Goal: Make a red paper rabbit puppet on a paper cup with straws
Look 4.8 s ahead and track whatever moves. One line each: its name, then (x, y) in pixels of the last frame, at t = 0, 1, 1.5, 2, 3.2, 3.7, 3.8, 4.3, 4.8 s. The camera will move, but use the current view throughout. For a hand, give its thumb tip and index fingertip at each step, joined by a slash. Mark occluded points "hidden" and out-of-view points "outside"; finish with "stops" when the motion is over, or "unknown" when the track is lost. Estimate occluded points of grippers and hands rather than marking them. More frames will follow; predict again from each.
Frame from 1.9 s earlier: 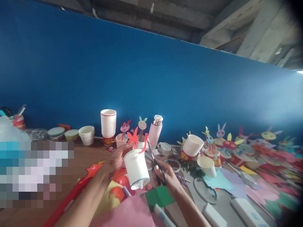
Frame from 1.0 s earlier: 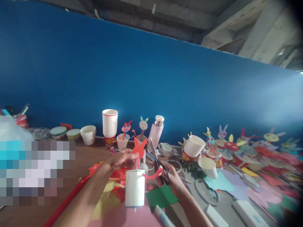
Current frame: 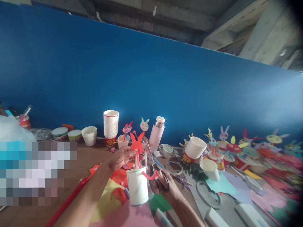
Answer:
white paper cup with red rabbit puppet on straws: (138, 178) (138, 180) (134, 177) (134, 177) (139, 182) (139, 184) (139, 183) (140, 188) (139, 190)
black-handled scissors: (155, 166) (154, 168) (160, 164) (160, 172) hidden (162, 187) stops
left hand: (138, 153)/(142, 151) (139, 154)/(143, 155) (136, 152)/(139, 152) (135, 150)/(140, 151) (141, 156)/(146, 156) (142, 157)/(147, 158) (143, 157)/(147, 160) (148, 164)/(147, 167) (148, 168)/(146, 172)
right hand: (161, 172)/(156, 186) (159, 171)/(153, 182) (162, 169)/(155, 168) (167, 180)/(162, 172) (150, 154)/(148, 157) (161, 149)/(160, 152) (164, 148)/(163, 151) (149, 165)/(149, 170) (151, 164)/(150, 169)

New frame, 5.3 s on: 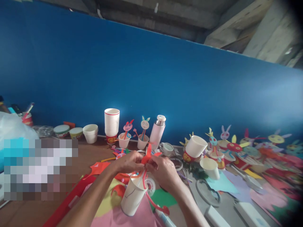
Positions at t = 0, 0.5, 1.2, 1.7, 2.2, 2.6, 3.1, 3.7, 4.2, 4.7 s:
white paper cup with red rabbit puppet on straws: (136, 189) (135, 191) (136, 193) (139, 187) (139, 187) (140, 185) (144, 184) (143, 184) (142, 177) (142, 159)
black-handled scissors: (161, 182) (161, 182) (161, 182) (161, 182) (161, 182) (161, 182) (161, 182) (161, 182) (161, 182) (162, 175)
left hand: (146, 168)/(147, 173) (141, 171)/(146, 174) (140, 169)/(145, 174) (143, 163)/(144, 169) (144, 162)/(145, 168) (145, 160)/(147, 166) (146, 162)/(149, 167) (149, 163)/(150, 161) (146, 157)/(147, 155) (134, 140)/(133, 140)
right hand: (149, 164)/(150, 168) (150, 165)/(150, 169) (150, 166)/(151, 170) (149, 161)/(150, 163) (153, 160)/(151, 158) (154, 161)/(154, 155) (153, 161)/(154, 165) (153, 162)/(156, 167) (156, 152)/(152, 150) (166, 177)/(164, 169)

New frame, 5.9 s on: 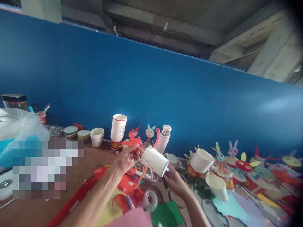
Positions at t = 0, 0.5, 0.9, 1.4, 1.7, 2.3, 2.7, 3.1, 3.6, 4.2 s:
white paper cup with red rabbit puppet on straws: (151, 159) (158, 162) stops
black-handled scissors: (165, 180) (151, 177) (151, 176) (151, 176) (151, 175) (151, 175) (151, 175) (151, 176) (151, 176) (152, 179)
left hand: (138, 146)/(136, 147) (142, 149)/(139, 150) (143, 150)/(140, 151) (145, 153)/(143, 153) stops
right hand: (160, 175)/(156, 165) (153, 178)/(146, 173) (152, 177)/(146, 175) (152, 177)/(146, 179) (153, 176)/(148, 182) (152, 176)/(148, 183) (152, 176)/(149, 183) (151, 176)/(148, 181) (152, 176)/(147, 179) (152, 175)/(150, 181)

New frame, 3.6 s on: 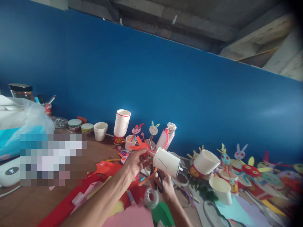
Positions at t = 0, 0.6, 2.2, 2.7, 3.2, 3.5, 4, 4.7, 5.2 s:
white paper cup with red rabbit puppet on straws: (163, 160) (163, 160) (161, 167) (159, 166) (160, 165) (162, 166) stops
right hand: (155, 174)/(149, 176) (155, 173)/(152, 178) (157, 174)/(157, 172) unknown

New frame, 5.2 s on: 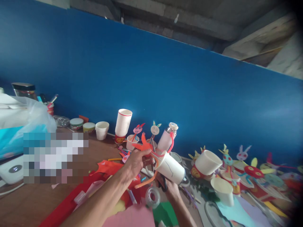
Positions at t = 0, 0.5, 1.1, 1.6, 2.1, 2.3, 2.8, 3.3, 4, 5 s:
white paper cup with red rabbit puppet on straws: (166, 166) (164, 163) (161, 163) (163, 186) (160, 202) (159, 208) (161, 213) (153, 196) (160, 187) (157, 189)
black-handled scissors: (159, 178) (160, 176) hidden hidden (171, 189) stops
left hand: (151, 150)/(150, 150) (149, 147)/(146, 148) (148, 146)/(145, 147) (157, 155)/(156, 158) (165, 172)/(167, 173) (166, 181)/(168, 183) (167, 195)/(167, 195) (164, 174)/(167, 176) (164, 167)/(166, 167) (162, 165)/(160, 169)
right hand: (154, 177)/(156, 183) (160, 169)/(159, 166) (167, 177)/(163, 172) (173, 160)/(168, 160) (170, 171)/(160, 158) (172, 179)/(157, 162) (174, 195)/(162, 180) (169, 170)/(165, 165) (167, 162)/(166, 160) (163, 163)/(162, 167)

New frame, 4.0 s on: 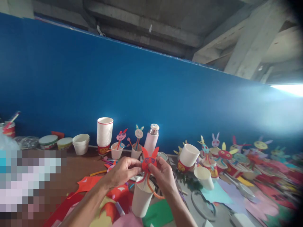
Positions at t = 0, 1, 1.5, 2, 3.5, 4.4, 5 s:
white paper cup with red rabbit puppet on straws: (143, 190) (141, 193) (140, 194) (138, 189) (135, 163) (143, 154) (124, 151)
left hand: (145, 170)/(149, 169) (144, 168)/(143, 172) (146, 170)/(143, 174) (141, 164)/(140, 167) (118, 142)/(121, 147) (142, 169)/(147, 160) (125, 163)/(128, 154)
right hand: (149, 163)/(149, 162) (146, 166)/(146, 170) (146, 167)/(149, 174) (150, 163)/(149, 163) (137, 174)/(137, 161) (143, 167)/(146, 154) outside

